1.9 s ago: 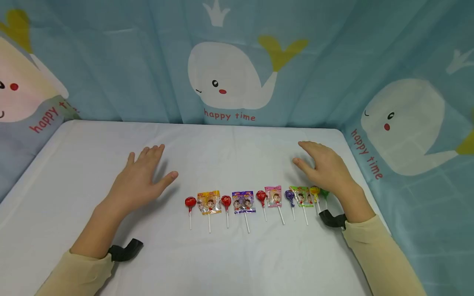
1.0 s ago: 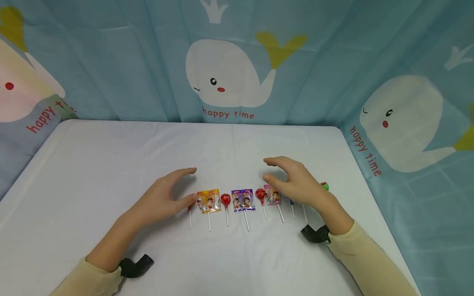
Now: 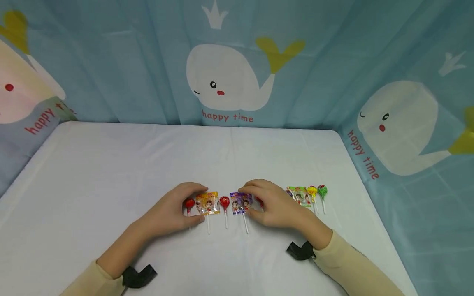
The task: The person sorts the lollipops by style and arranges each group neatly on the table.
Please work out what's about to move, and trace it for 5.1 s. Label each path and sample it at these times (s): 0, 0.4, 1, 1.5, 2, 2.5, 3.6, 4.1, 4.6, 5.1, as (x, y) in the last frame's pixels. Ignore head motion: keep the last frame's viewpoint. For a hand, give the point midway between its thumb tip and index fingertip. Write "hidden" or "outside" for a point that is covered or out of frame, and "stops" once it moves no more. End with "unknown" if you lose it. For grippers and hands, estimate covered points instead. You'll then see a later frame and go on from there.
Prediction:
flat lollipop in orange wrapper: (207, 203) (207, 203) (207, 204) (207, 203) (207, 200) (206, 195) (205, 176) (204, 169) stops
left hand: (200, 205) (201, 207) (202, 208) (202, 208) (202, 205) (202, 200) (200, 180) (199, 173) (197, 177) (199, 182)

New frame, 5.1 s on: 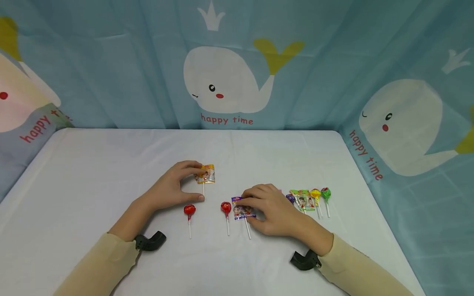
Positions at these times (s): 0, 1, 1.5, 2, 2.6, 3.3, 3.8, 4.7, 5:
flat lollipop in purple wrapper: (244, 208) (244, 206) (244, 206) (241, 212) (242, 209) (243, 209) (243, 209) (245, 196) (245, 191)
right hand: (237, 212) (236, 211) (236, 210) (238, 209) (234, 215) (235, 215) (236, 215) (239, 201) (239, 195)

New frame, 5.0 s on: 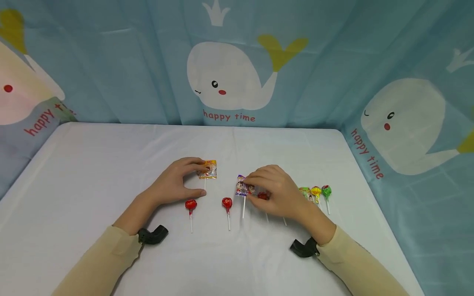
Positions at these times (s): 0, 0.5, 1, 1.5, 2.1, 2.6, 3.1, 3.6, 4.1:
flat lollipop in purple wrapper: (246, 187) (242, 177) (232, 173) (226, 170) (220, 167) (217, 167) (214, 184) stops
right hand: (241, 191) (238, 182) (228, 177) (221, 174) (215, 168) (213, 168) (207, 180) (205, 189) (205, 187)

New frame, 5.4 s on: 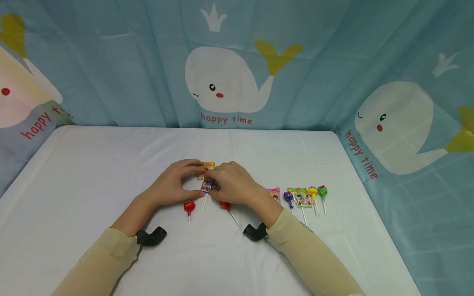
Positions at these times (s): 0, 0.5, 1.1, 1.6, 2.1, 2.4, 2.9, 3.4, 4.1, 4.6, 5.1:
flat lollipop in purple wrapper: (210, 185) (209, 184) (215, 173) stops
right hand: (201, 186) (202, 184) (211, 172) (210, 170) (210, 169) (208, 172) (214, 172) (219, 174) (227, 177) (236, 178) (248, 180)

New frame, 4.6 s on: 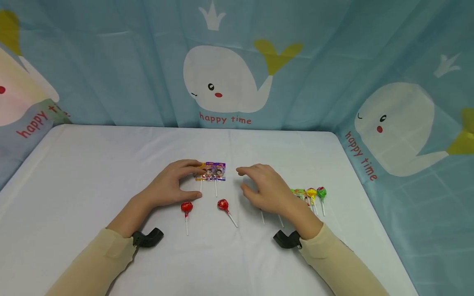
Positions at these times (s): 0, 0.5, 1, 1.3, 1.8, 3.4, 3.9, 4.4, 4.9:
right hand: (234, 179) (246, 181) (257, 186) (263, 189) (270, 194) stops

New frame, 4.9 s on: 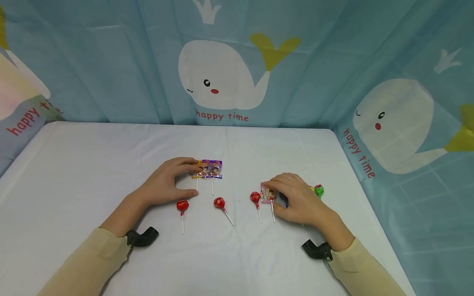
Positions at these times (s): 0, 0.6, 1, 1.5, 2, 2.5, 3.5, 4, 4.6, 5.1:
flat lollipop in pink wrapper: (269, 192) (269, 191) (269, 189) (269, 187) (269, 184) (267, 181) (261, 173) (256, 170) (248, 167) (240, 165)
right hand: (266, 195) (266, 193) (267, 191) (266, 189) (266, 187) (264, 184) (258, 176) (253, 174) (245, 170) (237, 167)

